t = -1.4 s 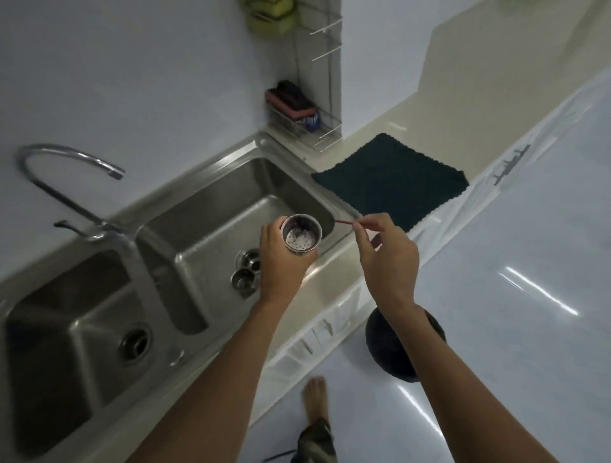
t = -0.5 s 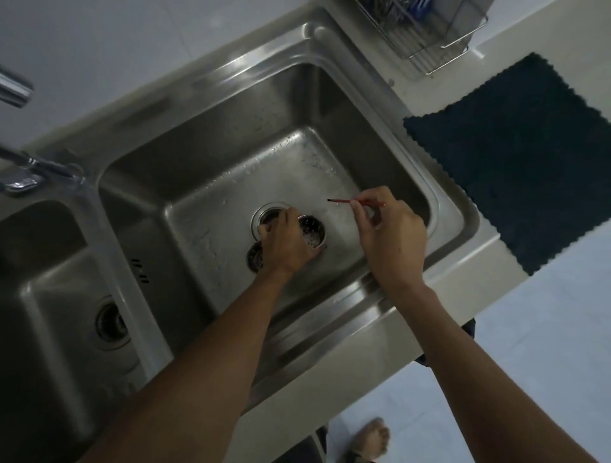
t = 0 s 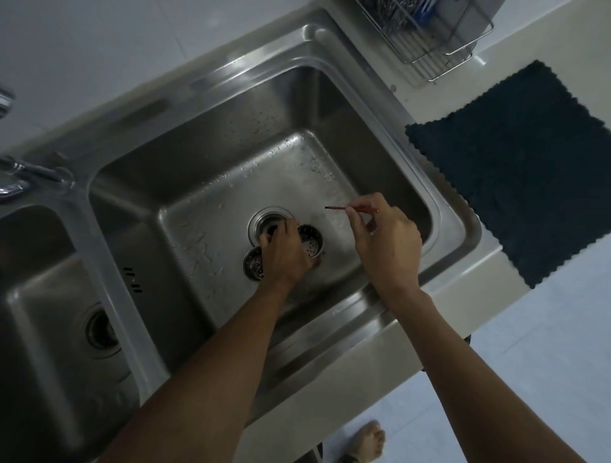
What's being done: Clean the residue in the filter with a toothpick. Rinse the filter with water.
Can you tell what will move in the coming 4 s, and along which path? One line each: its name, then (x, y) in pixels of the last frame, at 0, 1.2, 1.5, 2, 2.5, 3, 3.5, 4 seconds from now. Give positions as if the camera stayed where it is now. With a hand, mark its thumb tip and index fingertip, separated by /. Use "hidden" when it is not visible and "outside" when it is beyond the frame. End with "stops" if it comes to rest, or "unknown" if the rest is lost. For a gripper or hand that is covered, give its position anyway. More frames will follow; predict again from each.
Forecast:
thin red toothpick: (347, 208) (458, 29) (449, 60) (442, 55) (444, 50) stops
chrome faucet lever: (8, 189) (8, 189) (8, 189) (8, 189) (8, 189) (8, 189) outside outside
left hand: (321, 258)/(296, 226) (428, 104)/(386, 76) (424, 107)/(386, 78) (424, 110)/(386, 77) (413, 116)/(372, 81) (254, 215)/(212, 194) outside outside
right hand: (350, 210)/(355, 203) (471, 21)/(460, 9) (453, 47)/(444, 36) (441, 47)/(441, 35) (431, 59)/(455, 16) (292, 217)/(284, 175) (233, 250)/(224, 217) (261, 284)/(256, 238)

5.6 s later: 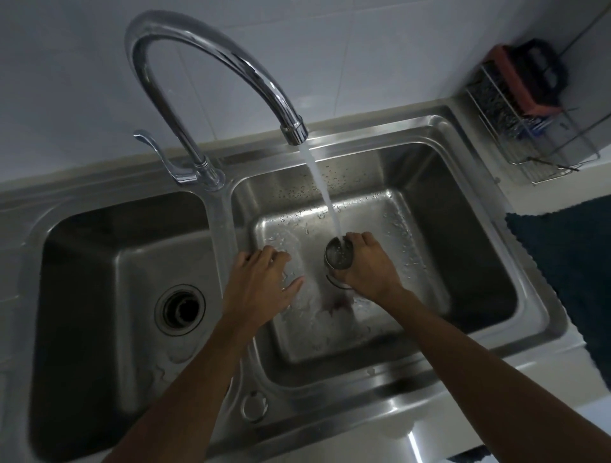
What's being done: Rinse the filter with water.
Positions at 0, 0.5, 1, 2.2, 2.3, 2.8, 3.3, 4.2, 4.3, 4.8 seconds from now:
perforated metal sink filter cup: (380, 285) (380, 285) (380, 285) (380, 285) (380, 285) (380, 285) (380, 285) (362, 270) (350, 261) (341, 259)
perforated metal sink filter cup: (340, 254) (333, 285) (349, 255) (347, 248) (345, 253) (343, 261) (319, 293) (323, 304) stops
right hand: (327, 273)/(346, 238) (329, 309)/(332, 262) (353, 244)/(337, 250) (336, 267)/(353, 232) (337, 269)/(352, 233) (330, 278)/(351, 244) (313, 315)/(325, 273) (355, 288)/(368, 261) (341, 278)/(357, 251) (333, 277)/(347, 246)

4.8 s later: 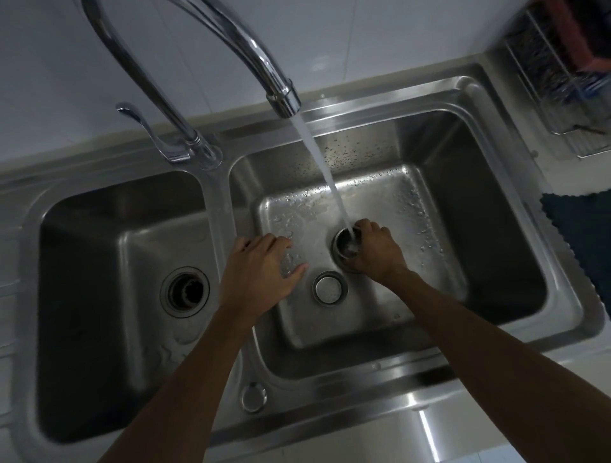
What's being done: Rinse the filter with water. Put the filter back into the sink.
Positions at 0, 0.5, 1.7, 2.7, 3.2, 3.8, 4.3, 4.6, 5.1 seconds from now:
perforated metal sink filter cup: (349, 242) (352, 241) (365, 234) (375, 281) (374, 283) hidden hidden hidden (377, 282)
left hand: (303, 265)/(285, 249) (304, 264)/(286, 248) (303, 265)/(286, 250) (304, 267)/(286, 251) (304, 266)/(287, 250) (300, 266)/(278, 233) (160, 156)/(108, 125) (155, 143)/(129, 109) (170, 160)/(132, 114)
right hand: (341, 262)/(357, 228) (342, 259)/(359, 225) (371, 220)/(351, 235) (373, 302)/(385, 257) (370, 312)/(382, 262) (339, 295)/(348, 249) (244, 259)/(252, 217) (258, 259)/(261, 219) (235, 277)/(239, 241)

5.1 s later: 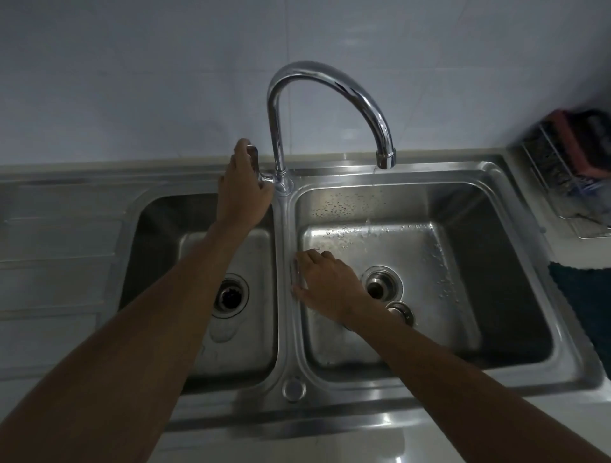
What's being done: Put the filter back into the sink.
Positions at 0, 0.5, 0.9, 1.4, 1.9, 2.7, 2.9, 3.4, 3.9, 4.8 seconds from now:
perforated metal sink filter cup: (400, 314) (400, 314) (400, 314) (400, 314) (397, 319) (379, 287) (378, 288) (381, 283) stops
perforated metal sink filter cup: hidden hidden hidden hidden hidden hidden hidden (358, 317) (362, 287) (213, 278)
left hand: (265, 183)/(250, 146) (288, 232)/(258, 180) (293, 265)/(280, 239) (342, 291)/(329, 256) (404, 332)/(378, 282) (399, 310)/(365, 267) (398, 312)/(367, 269) (380, 331)/(347, 280) (371, 308)/(345, 271) (219, 311)/(183, 284)
right hand: (294, 283)/(300, 254) (293, 296)/(297, 262) (296, 300)/(302, 268) (345, 306)/(350, 276) (399, 339)/(395, 296) (384, 300)/(384, 269) (385, 303)/(385, 272) (370, 328)/(361, 286) (368, 311)/(361, 268) (210, 301)/(212, 260)

